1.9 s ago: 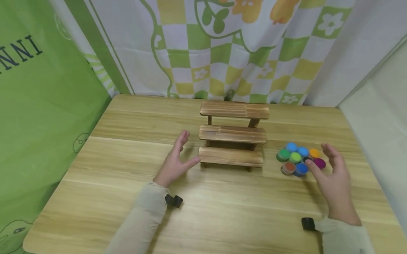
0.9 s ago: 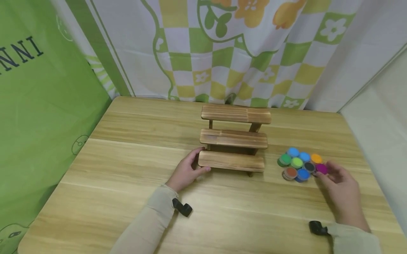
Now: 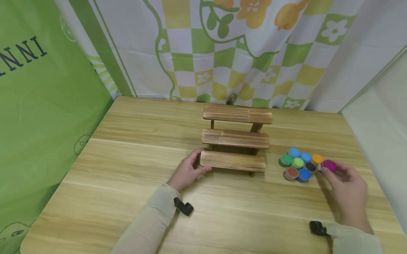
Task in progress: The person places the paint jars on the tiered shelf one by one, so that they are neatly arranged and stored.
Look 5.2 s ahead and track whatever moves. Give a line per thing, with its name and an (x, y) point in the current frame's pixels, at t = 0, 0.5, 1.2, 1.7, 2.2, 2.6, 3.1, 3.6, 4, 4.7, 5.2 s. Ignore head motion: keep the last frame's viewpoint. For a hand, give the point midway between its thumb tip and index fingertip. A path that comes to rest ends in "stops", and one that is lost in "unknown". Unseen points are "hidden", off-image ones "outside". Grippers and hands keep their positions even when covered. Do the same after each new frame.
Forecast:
magenta paint jar: (328, 166) (325, 163) (311, 151) (301, 144) (293, 133) (287, 128) (278, 124) (267, 122) (256, 116) (238, 113) (226, 111)
right hand: (326, 165) (323, 162) (312, 150) (302, 144) (294, 134) (288, 128) (280, 124) (267, 122) (257, 117) (239, 114) (227, 113)

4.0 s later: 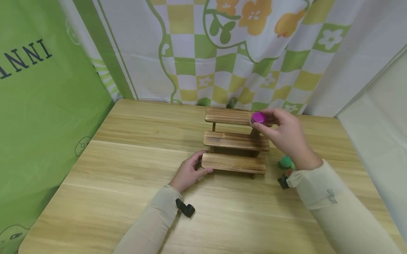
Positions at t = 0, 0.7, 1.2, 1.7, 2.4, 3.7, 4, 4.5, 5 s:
magenta paint jar: (258, 119) (240, 116) (228, 114) (222, 112) (218, 112) stops
right hand: (258, 120) (240, 117) (229, 116) (223, 113) (219, 112) (239, 122) (244, 126) (254, 134) (267, 139)

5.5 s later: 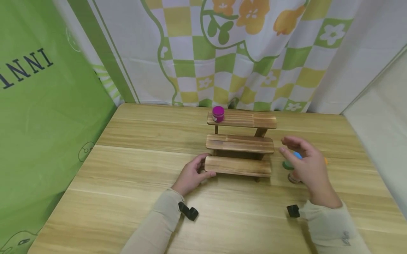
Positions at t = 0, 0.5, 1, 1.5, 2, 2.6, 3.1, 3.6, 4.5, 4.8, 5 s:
orange paint jar: (326, 162) (326, 162) (326, 162) (326, 162) (326, 162) (326, 162) (323, 162) (323, 161) (325, 153) (322, 152) (319, 151)
right hand: (283, 143) (292, 144) (301, 143) (311, 144) (319, 148) (320, 153) (318, 158) (319, 157) (322, 152) (319, 153) (317, 152)

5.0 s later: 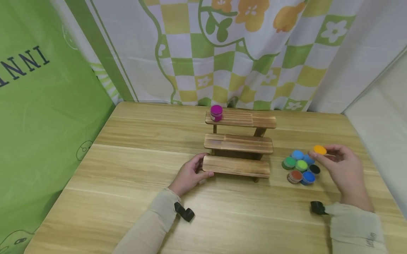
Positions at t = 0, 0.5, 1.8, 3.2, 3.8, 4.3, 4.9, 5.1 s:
orange paint jar: (319, 152) (313, 147) (286, 125) (259, 118) (249, 115) (244, 114) stops
right hand: (317, 152) (313, 146) (284, 124) (259, 118) (250, 115) (245, 114) stops

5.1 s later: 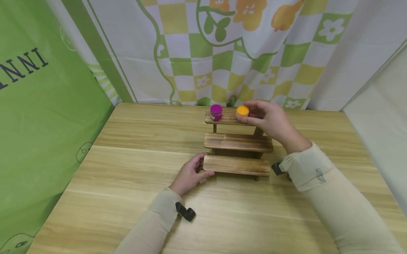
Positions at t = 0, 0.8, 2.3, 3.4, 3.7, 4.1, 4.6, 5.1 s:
right hand: (245, 113) (263, 120) (299, 149) (310, 168) (314, 170) (312, 173) stops

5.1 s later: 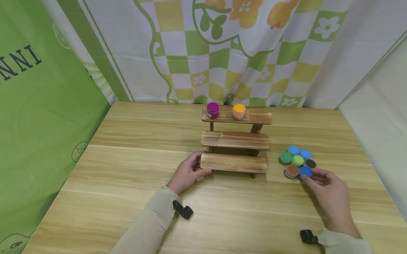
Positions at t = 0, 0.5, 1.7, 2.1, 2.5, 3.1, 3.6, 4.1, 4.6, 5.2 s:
dark blue paint jar: (305, 173) (311, 169) (302, 144) (293, 132) (285, 123) (273, 117) (266, 114) stops
right hand: (307, 172) (314, 169) (305, 144) (297, 132) (289, 123) (276, 115) (269, 112) (268, 112) (272, 116) (280, 131)

